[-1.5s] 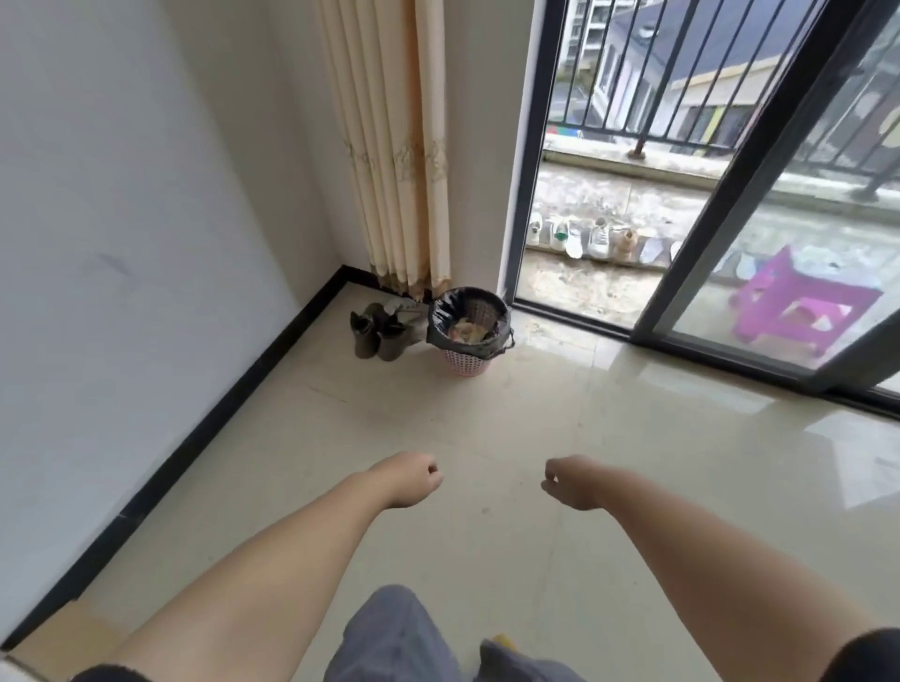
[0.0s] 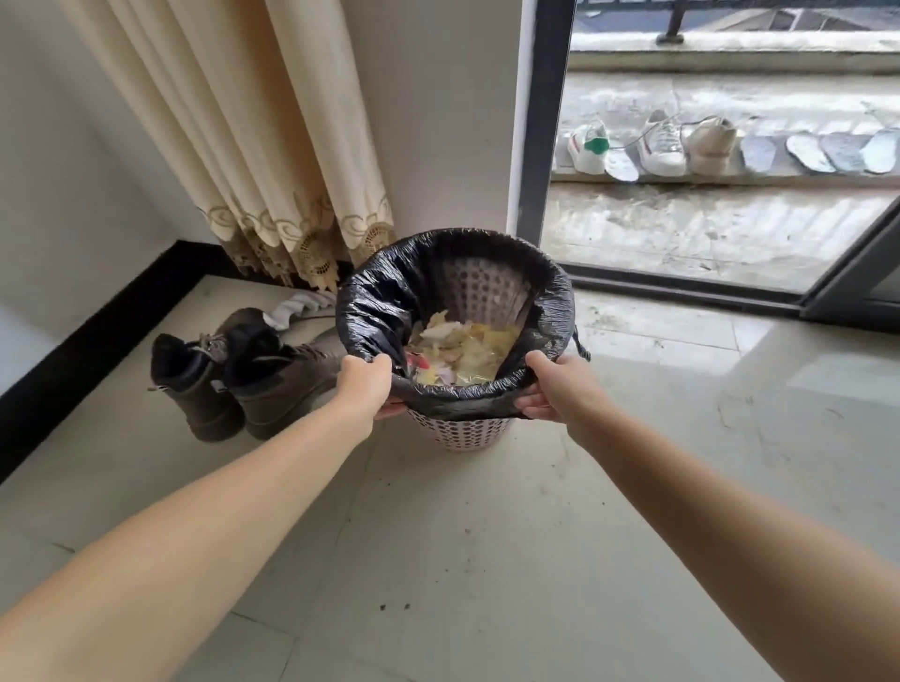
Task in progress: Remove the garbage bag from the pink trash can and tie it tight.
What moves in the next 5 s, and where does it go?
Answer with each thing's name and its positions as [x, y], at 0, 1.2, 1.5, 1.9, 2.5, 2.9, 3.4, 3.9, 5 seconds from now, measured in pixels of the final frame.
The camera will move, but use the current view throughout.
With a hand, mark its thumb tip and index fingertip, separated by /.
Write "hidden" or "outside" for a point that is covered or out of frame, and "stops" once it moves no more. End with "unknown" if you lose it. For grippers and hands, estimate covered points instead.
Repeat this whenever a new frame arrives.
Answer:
black garbage bag: [456, 326] [510, 344] [511, 353] [500, 354] [478, 364] [460, 375] [460, 404] [469, 447] [445, 429]
pink perforated trash can: [460, 368] [460, 368] [460, 368] [460, 368] [460, 368] [460, 368] [460, 368] [460, 368] [454, 409]
left hand: [383, 362]/[387, 368] [385, 359]/[389, 360] [370, 303]/[383, 307] [501, 331]/[530, 333] [395, 326]/[404, 322] [471, 392]/[514, 374] [433, 331]/[443, 328] [490, 385]/[516, 389] [357, 423]/[346, 410]
right hand: [528, 358]/[524, 373] [633, 392]/[654, 395] [684, 320]/[682, 304] [499, 390]/[490, 355] [559, 386]/[530, 369] [473, 386]/[462, 355] [492, 421]/[469, 423] [476, 427]/[458, 383] [524, 364]/[474, 347]

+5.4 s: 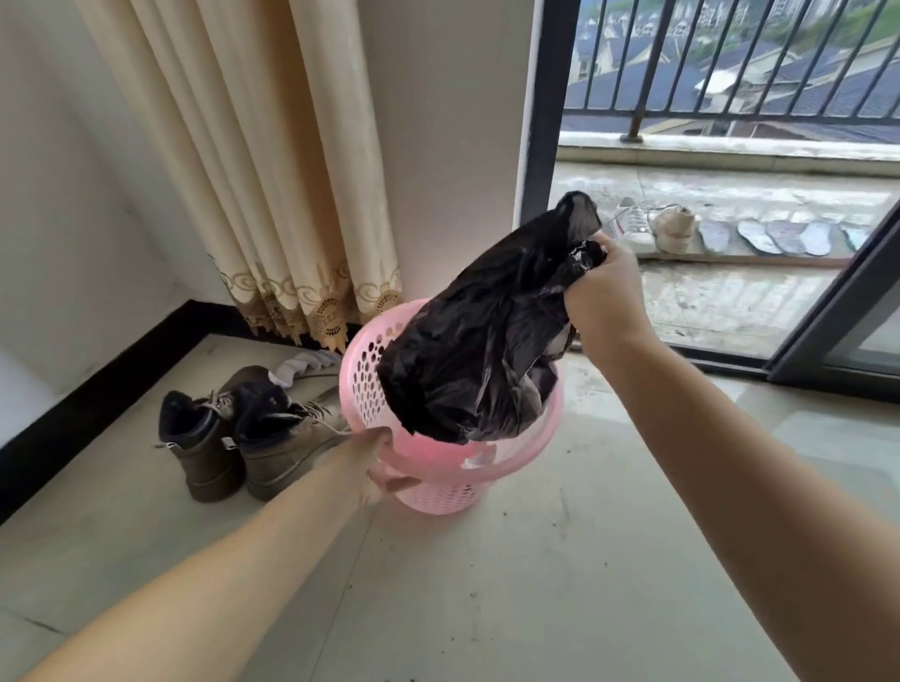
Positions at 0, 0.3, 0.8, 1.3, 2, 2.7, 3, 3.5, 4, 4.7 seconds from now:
black garbage bag: [481, 337] [594, 279] [588, 579] [593, 568] [626, 581] [575, 545] [583, 546] [608, 562] [582, 573] [580, 581]
pink perforated trash can: [447, 415] [406, 378] [422, 377] stops
left hand: [398, 449]/[391, 436] [409, 389]/[404, 394] [472, 420]/[457, 439] [557, 459]/[578, 454] [610, 405]/[636, 401] [494, 354]/[518, 377] [604, 439]/[595, 391] [657, 409]/[675, 424] [588, 378]/[614, 398] [626, 407]/[646, 398]
right hand: [561, 290]/[541, 250] [703, 238]/[700, 175] [646, 498]/[603, 467] [616, 485]/[617, 468] [635, 395]/[629, 404] [654, 411]/[641, 420] [653, 380]/[666, 387] [604, 454]/[591, 356] [651, 383]/[636, 401] [604, 405]/[603, 439]

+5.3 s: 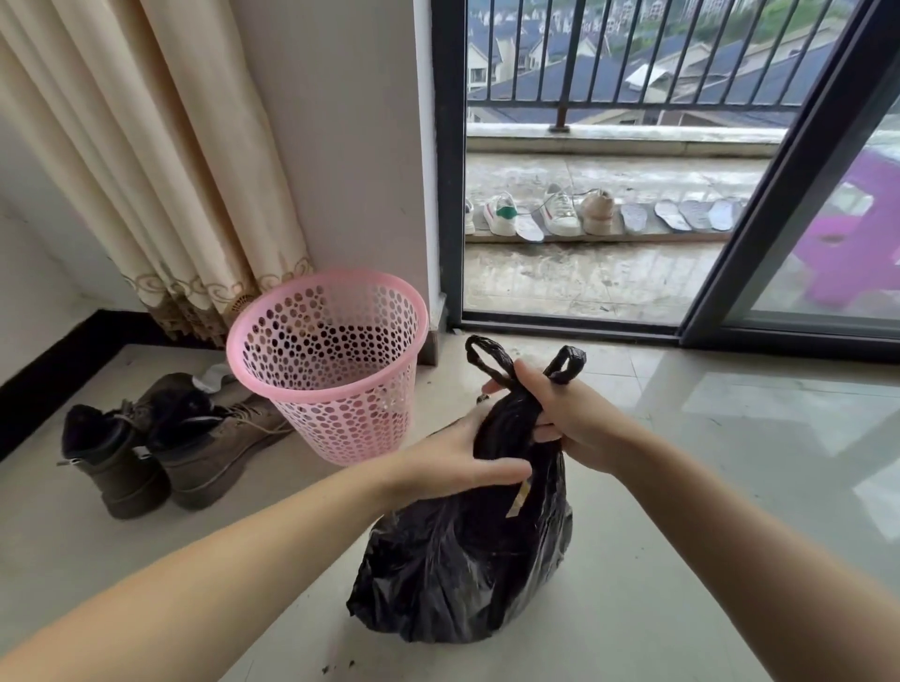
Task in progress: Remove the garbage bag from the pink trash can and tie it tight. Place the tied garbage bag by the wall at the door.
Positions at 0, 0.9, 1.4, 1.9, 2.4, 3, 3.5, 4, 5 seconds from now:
black garbage bag: [467, 534] [463, 542] [462, 548] [464, 539] [470, 564] [472, 558] [484, 492] hidden hidden
left hand: [531, 461]/[531, 419] [469, 414]/[473, 426] [344, 483]/[347, 504] [462, 429]/[456, 451] [486, 469]/[508, 425] [498, 473]/[468, 486] [505, 420]/[473, 426] unknown
right hand: [510, 359]/[478, 393] [504, 408]/[489, 393] [632, 519]/[636, 538] [543, 396]/[530, 388] [474, 457]/[491, 468] [522, 483]/[532, 490] [542, 424]/[550, 429] unknown

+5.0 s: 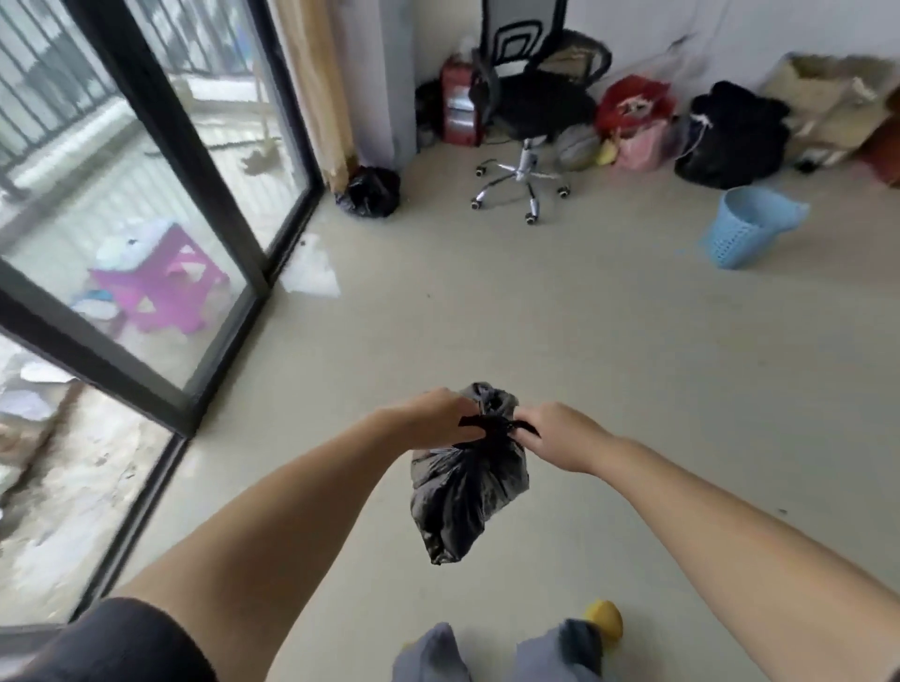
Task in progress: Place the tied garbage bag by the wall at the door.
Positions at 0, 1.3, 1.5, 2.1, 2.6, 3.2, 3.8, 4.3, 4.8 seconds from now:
black garbage bag: [468, 475] outside outside outside outside outside outside outside outside
left hand: [480, 432]/[465, 434] outside outside outside outside outside outside outside outside
right hand: [511, 428]/[520, 432] outside outside outside outside outside outside outside outside

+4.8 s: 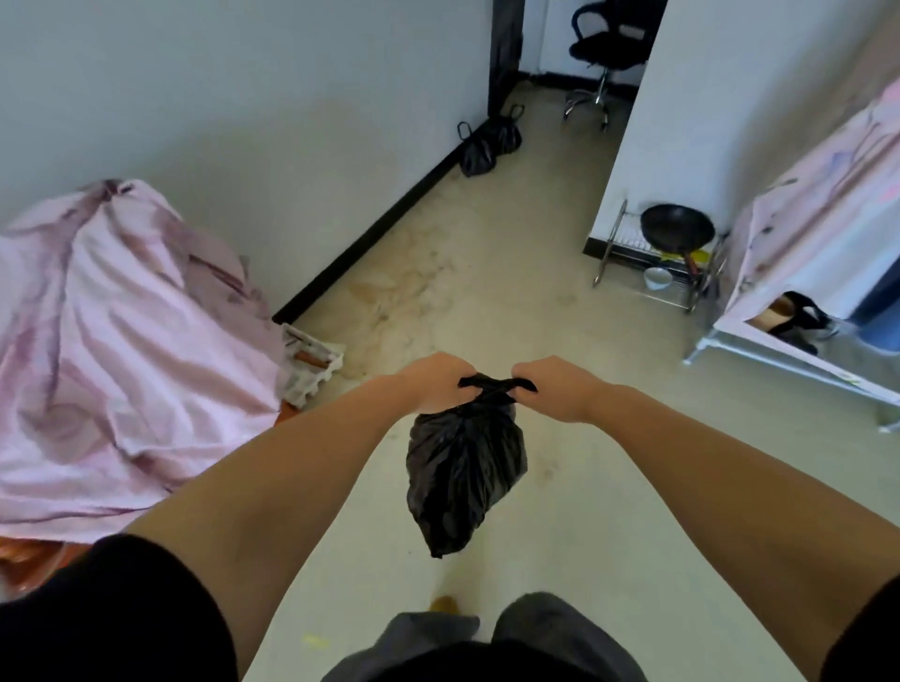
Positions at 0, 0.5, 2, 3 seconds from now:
black garbage bag: [465, 467] [494, 252] [484, 70] [468, 88]
left hand: [476, 387]/[461, 397] [488, 205]/[477, 211] [479, 55]/[474, 56] [444, 73]/[444, 79]
right hand: [509, 387]/[526, 396] [508, 200]/[520, 203] [489, 50]/[494, 55] [457, 83]/[461, 90]

